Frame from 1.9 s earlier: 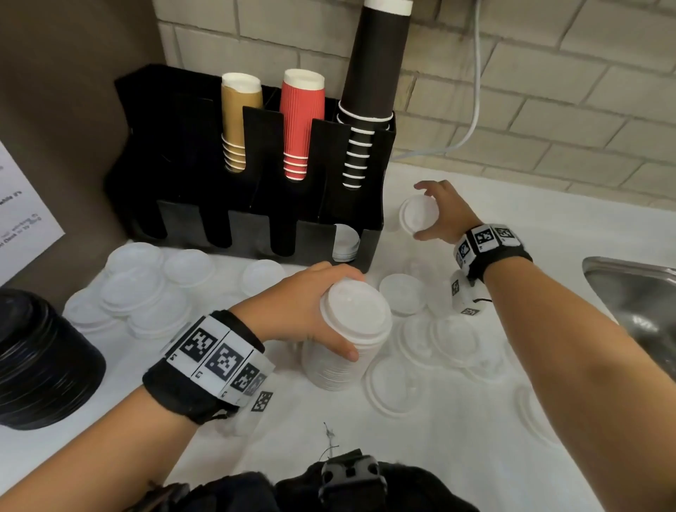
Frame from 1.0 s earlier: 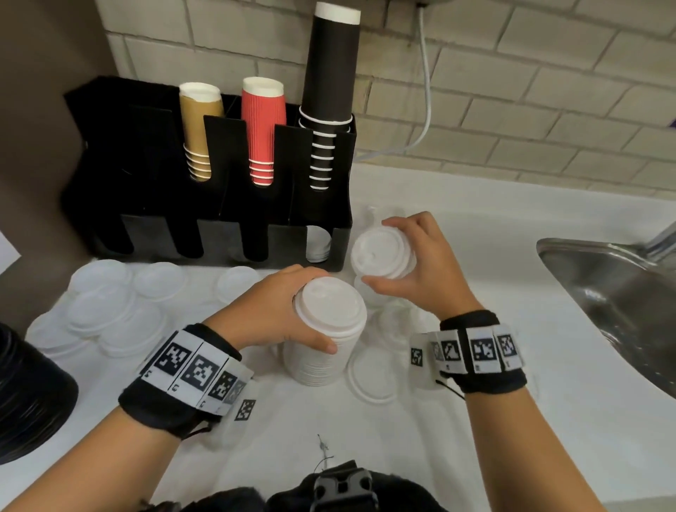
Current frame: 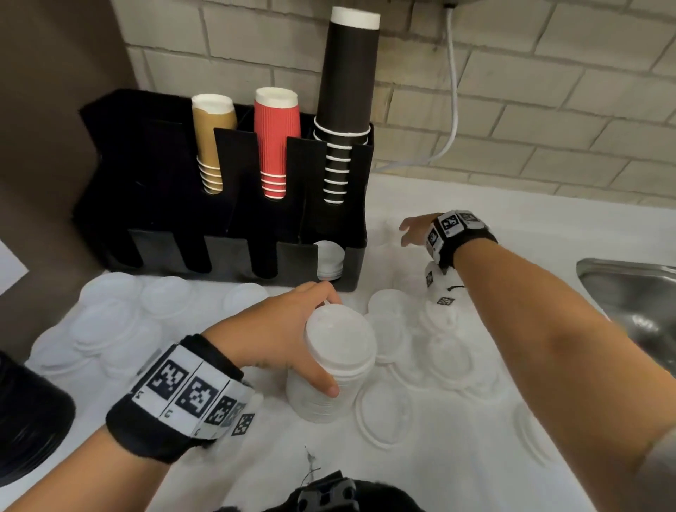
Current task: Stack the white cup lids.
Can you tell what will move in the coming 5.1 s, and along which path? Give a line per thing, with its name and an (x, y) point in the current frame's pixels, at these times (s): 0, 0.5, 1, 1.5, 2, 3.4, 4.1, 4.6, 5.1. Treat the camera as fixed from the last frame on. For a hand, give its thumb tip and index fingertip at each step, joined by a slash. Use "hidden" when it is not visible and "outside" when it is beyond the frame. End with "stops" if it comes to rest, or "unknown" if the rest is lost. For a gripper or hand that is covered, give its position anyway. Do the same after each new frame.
tall stack of large white lids: (333, 361) (330, 360) (330, 361) (328, 364) (323, 376) (325, 368) (324, 371) (325, 369) (316, 377)
white cup lid: (441, 317) (441, 317) (441, 317) (441, 317) (441, 317) (455, 322) hidden hidden (482, 370)
white cup lid: (411, 231) (417, 228) (423, 225) (374, 322) (338, 336) hidden hidden hidden hidden
white cup lid: (417, 364) (417, 364) (417, 364) (417, 364) (417, 364) (417, 364) (420, 357) (392, 337) (324, 348)
left hand: (339, 395)/(343, 318) (336, 392)/(342, 316) (336, 392)/(339, 319) (341, 390)/(337, 296) (348, 390)/(314, 278) (341, 396)/(337, 317) (340, 385)/(338, 312) (340, 393)/(314, 280) (342, 393)/(314, 283)
right hand: (405, 238)/(406, 224) (395, 266)/(413, 254) (412, 224)/(416, 214) (375, 328)/(374, 298) (327, 351)/(333, 310) (449, 358)/(452, 309) (421, 376)/(422, 332) (402, 331)/(395, 298) (316, 362)/(316, 312)

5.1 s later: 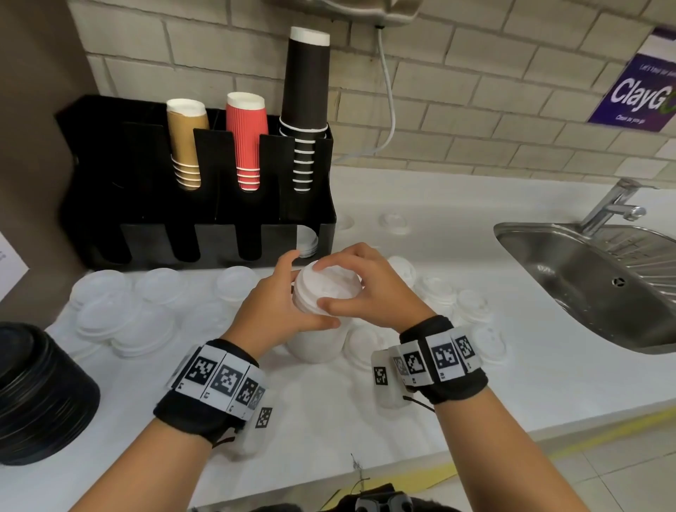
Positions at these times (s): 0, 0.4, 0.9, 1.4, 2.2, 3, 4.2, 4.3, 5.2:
tall stack of large white lids: (319, 317) (324, 311) (323, 312) (321, 315) (197, 209) outside outside outside (102, 218)
left hand: (341, 323)/(305, 249) (315, 279)/(322, 266) (317, 280)/(313, 298) (316, 278)/(314, 309) (183, 175)/(207, 184) outside outside/(14, 127) outside/(17, 132) (51, 162)/(75, 175)
right hand: (318, 303)/(313, 266) (321, 313)/(336, 261) (353, 286)/(344, 299) (331, 282)/(340, 300) (208, 177)/(212, 190) (70, 330)/(73, 328) unknown

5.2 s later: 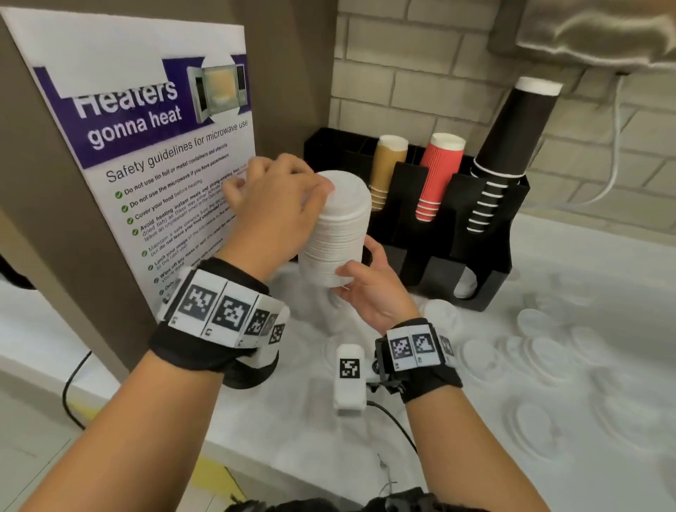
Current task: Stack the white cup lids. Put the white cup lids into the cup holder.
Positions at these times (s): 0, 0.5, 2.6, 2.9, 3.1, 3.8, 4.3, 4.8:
tall stack of large white lids: (335, 227) (290, 284) (274, 271) stops
short stack of small white lids: (465, 283) (465, 283) hidden (461, 248) (464, 211) (342, 279) (346, 285) (379, 307)
white cup lid: hidden (441, 381) (441, 381) (441, 381) (441, 381) (416, 356) (398, 338) (392, 306)
left hand: (326, 183)/(331, 192) (309, 226)/(287, 253) (387, 252)/(398, 252) (388, 260)/(397, 257) (388, 251)/(376, 234) (350, 257)/(355, 246) (358, 262)/(366, 257) (386, 267)/(407, 277)
right hand: (336, 270)/(352, 231) (282, 317)/(301, 286) (460, 244)/(463, 249) (470, 234)/(476, 231) (482, 207)/(482, 190) (363, 374)/(371, 336) (385, 361)/(392, 317) (376, 328)/(387, 274)

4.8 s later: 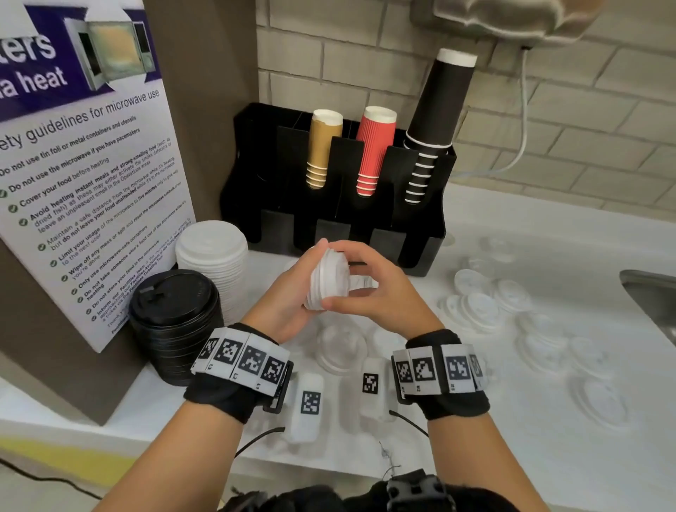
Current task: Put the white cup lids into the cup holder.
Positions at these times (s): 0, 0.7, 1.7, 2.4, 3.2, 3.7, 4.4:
short stack of small white lids: (324, 280) (306, 272) (310, 272) (281, 251) (289, 258) (283, 243) (305, 248)
white cup lid: (341, 346) (330, 343) (323, 272) hidden hidden hidden hidden
white cup lid: (299, 331) (299, 331) (299, 331) (314, 286) (302, 259) hidden hidden
left hand: (328, 240)/(350, 249) (319, 246)/(312, 241) (329, 237)/(327, 239) (288, 222)/(287, 219) (304, 229)/(297, 225) (292, 219)/(285, 211) (311, 213)/(304, 217)
right hand: (323, 300)/(330, 247) (329, 371)/(319, 319) (323, 267)/(323, 248) (303, 288)/(305, 265) (307, 247)/(300, 224) (288, 279)/(287, 253) (322, 250)/(315, 222)

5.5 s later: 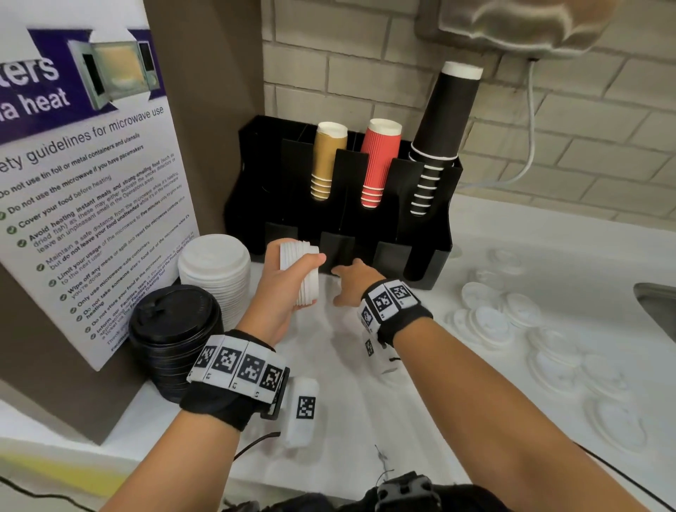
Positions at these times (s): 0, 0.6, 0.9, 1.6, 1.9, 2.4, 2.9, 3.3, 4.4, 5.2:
short stack of small white lids: (300, 272) (315, 282) (343, 291) (346, 287) (343, 291) (353, 295) (341, 277) (332, 277) (340, 278) (330, 272)
white cup lid: hidden (355, 268) (363, 293) hidden hidden hidden hidden hidden hidden hidden
white cup lid: (483, 391) (483, 391) (483, 391) (390, 362) (396, 333) (376, 297) hidden hidden hidden hidden
white cup lid: (394, 302) (394, 302) (394, 302) (394, 302) (394, 302) (394, 302) (394, 302) (381, 300) (360, 279) hidden
white cup lid: (433, 335) (433, 335) (433, 335) (433, 335) (433, 335) (433, 335) (433, 335) hidden hidden (387, 302)
left hand: (317, 254)/(301, 239) (323, 259)/(319, 253) (350, 266)/(350, 262) (363, 264)/(345, 257) (362, 269)/(347, 260) (370, 270)/(363, 265) (355, 258)/(341, 244) (348, 259)/(333, 245) (363, 261)/(342, 244) (347, 256)/(326, 239)
right hand: (338, 304)/(335, 271) (355, 257)/(349, 243) (365, 293)/(361, 260) (385, 386)/(377, 338) (387, 346)/(384, 309) (377, 304)/(377, 266) (407, 256)/(394, 255) (382, 322)/(384, 283) (352, 298)/(358, 253) (386, 313)/(381, 286)

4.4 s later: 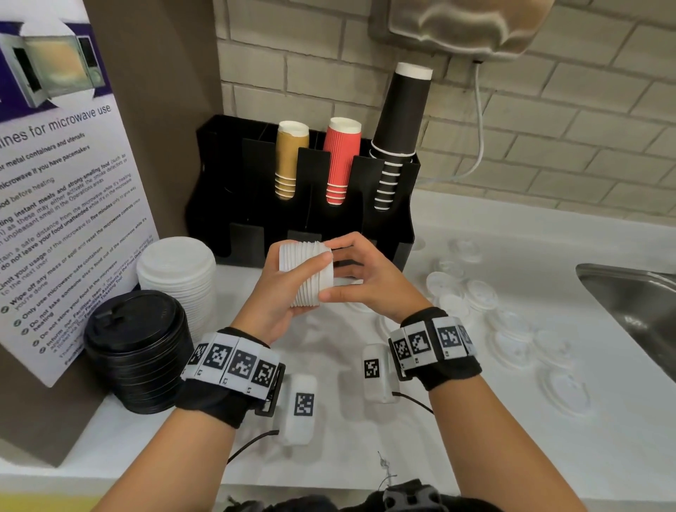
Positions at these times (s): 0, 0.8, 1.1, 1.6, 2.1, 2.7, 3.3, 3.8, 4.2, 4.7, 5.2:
short stack of small white lids: (306, 273) (297, 269) (310, 275) (337, 282) (330, 277) (339, 282) (345, 275) (348, 272) (339, 283) (363, 294) (397, 298)
white cup lid: hidden (356, 296) (342, 271) (360, 284) hidden hidden hidden hidden hidden hidden hidden
white cup lid: hidden hidden (400, 326) (400, 326) (392, 323) (371, 283) (370, 275) hidden hidden hidden hidden
white cup lid: hidden hidden hidden hidden hidden (402, 325) (402, 325) (392, 316) (389, 279) (381, 280) (410, 286)
left hand: (327, 255)/(307, 240) (313, 251)/(292, 237) (328, 256)/(315, 245) (350, 258)/(335, 248) (350, 265)/(325, 246) (360, 266)/(340, 250) (365, 264)/(339, 239) (333, 251)/(329, 249) (327, 256)/(328, 255) (351, 264)/(357, 261) (376, 265)/(393, 275)
right hand: (319, 293)/(323, 249) (355, 307)/(349, 281) (344, 286)/(338, 245) (356, 300)/(358, 256) (393, 342)/(383, 303) (374, 295)/(370, 254) (364, 289)/(368, 251) (388, 328)/(384, 294) (388, 288)/(386, 259) (380, 284)/(373, 250) (403, 294)/(404, 259)

